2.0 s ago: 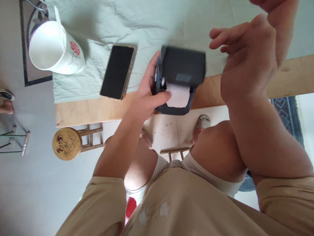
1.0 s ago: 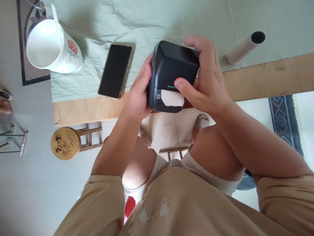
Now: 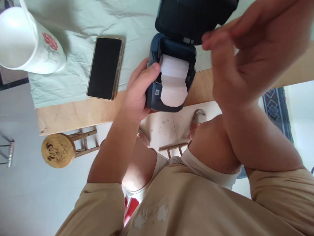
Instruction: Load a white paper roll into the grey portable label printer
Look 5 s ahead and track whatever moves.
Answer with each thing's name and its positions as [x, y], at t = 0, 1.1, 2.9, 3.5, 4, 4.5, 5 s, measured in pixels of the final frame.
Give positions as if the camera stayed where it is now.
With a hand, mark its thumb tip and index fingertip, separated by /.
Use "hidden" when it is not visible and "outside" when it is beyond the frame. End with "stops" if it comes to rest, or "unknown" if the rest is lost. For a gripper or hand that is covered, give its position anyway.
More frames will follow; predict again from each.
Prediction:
grey portable label printer: [172, 69] [170, 68] [165, 75] [165, 75] [168, 74] [168, 74] [173, 74]
white paper roll with narrow core: [174, 69] [239, 34] hidden hidden hidden hidden [201, 64]
white paper roll with wide black core: hidden hidden hidden [172, 68] [171, 69] [172, 76] [174, 93]
left hand: [158, 57]/[168, 65] [150, 49]/[167, 66] [154, 50]/[160, 69] [160, 52]/[162, 71] [160, 48]/[162, 73] [171, 78]/[159, 46] [165, 88]/[157, 44]
right hand: [209, 50]/[194, 33] [231, 39]/[221, 31] unknown

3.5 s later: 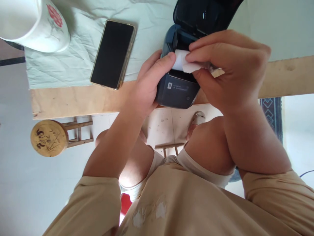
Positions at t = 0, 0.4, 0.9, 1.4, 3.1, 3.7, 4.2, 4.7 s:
grey portable label printer: [181, 67] [184, 66] [184, 65] [188, 67] [186, 67] [190, 74] [187, 65] [186, 66]
white paper roll with wide black core: [186, 61] [187, 62] [189, 68] [186, 88] [188, 67] [192, 76] [280, 33] [291, 25]
left hand: [182, 40]/[178, 62] [182, 35]/[177, 65] [188, 70]/[179, 35] [179, 80]/[177, 32] [161, 40]/[177, 61] [182, 52]/[190, 68] [162, 36]/[175, 59] [162, 36]/[174, 60]
right hand: [196, 67]/[186, 63] [196, 63]/[185, 62] [199, 80]/[194, 72] [216, 55]/[206, 29] [243, 40]/[223, 46] [186, 88]/[190, 62] outside/[267, 3] [255, 43]/[278, 14]

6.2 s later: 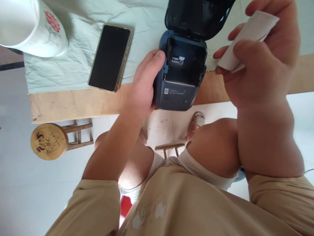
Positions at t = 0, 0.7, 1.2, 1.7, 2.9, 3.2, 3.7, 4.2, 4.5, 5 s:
grey portable label printer: [182, 67] [182, 69] [180, 69] [181, 68] [188, 74] [184, 73] stops
white paper roll with narrow core: [247, 41] [193, 57] [182, 73] [185, 60] [189, 64] [187, 70] [187, 75] stops
left hand: [162, 42]/[170, 61] [176, 53]/[178, 58] [173, 51]/[174, 58] [185, 78]/[174, 41] [186, 81]/[182, 42] [176, 62]/[176, 42] [183, 88]/[177, 42] [181, 90]/[179, 41] [184, 89]/[176, 40] [184, 85]/[169, 61]
right hand: [232, 54]/[242, 15] [196, 66]/[198, 68] [189, 88]/[191, 92] [186, 85]/[188, 84] [200, 66]/[198, 52] [197, 81]/[194, 84] [226, 54]/[220, 44] [224, 46]/[242, 21] [214, 55]/[231, 30] [204, 71]/[197, 71]

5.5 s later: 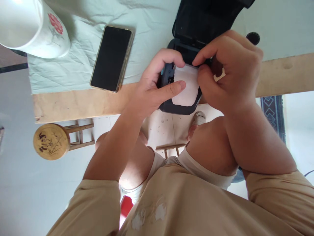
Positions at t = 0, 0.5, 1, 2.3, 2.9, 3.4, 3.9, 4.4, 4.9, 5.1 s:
grey portable label printer: [184, 73] [184, 73] [186, 68] [185, 72] [188, 64] [185, 67] stops
right hand: [204, 73]/[196, 72] [198, 78]/[193, 68] [195, 71]/[193, 55] [189, 80]/[192, 48] [194, 76]/[199, 43] [193, 74]/[195, 43] [192, 76]/[194, 43] [192, 76]/[195, 45] stops

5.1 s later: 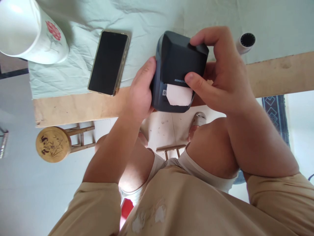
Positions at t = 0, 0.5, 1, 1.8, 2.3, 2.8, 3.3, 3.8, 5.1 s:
left hand: [152, 54]/[170, 65] [152, 54]/[169, 65] [151, 55]/[171, 62] [158, 55]/[179, 53] [158, 56]/[175, 64] [159, 56]/[176, 59] [159, 55]/[176, 59] [153, 56]/[173, 64] [149, 54]/[166, 66]
right hand: [186, 78]/[187, 50] [186, 78]/[188, 50] [186, 78]/[189, 49] [186, 79]/[189, 48] [187, 79]/[189, 49] [187, 78]/[189, 49] [187, 78]/[189, 49] [187, 79]/[189, 49] [180, 84]/[184, 43]

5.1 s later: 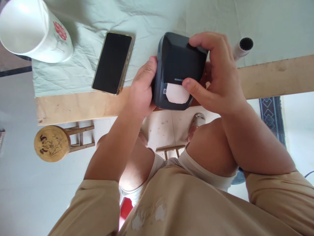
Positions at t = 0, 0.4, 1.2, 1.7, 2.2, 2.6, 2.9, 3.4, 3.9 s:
white paper roll with narrow core: hidden [177, 89] [181, 71] [284, 32] [264, 37] [248, 39] [217, 58] [218, 55] [218, 55]
left hand: [154, 55]/[170, 67] [156, 49]/[185, 55] [165, 52]/[176, 64] [161, 41]/[186, 54] [167, 45]/[188, 55] [166, 45]/[189, 54] [166, 47]/[189, 53] [164, 42]/[188, 53] [156, 45]/[187, 53]
right hand: [183, 84]/[187, 45] [188, 77]/[203, 38] [189, 77]/[182, 62] [300, 14]/[232, 13] [263, 47]/[277, 17] [230, 58]/[243, 29] [203, 73]/[210, 53] [218, 59]/[225, 33] [236, 40]/[226, 31]

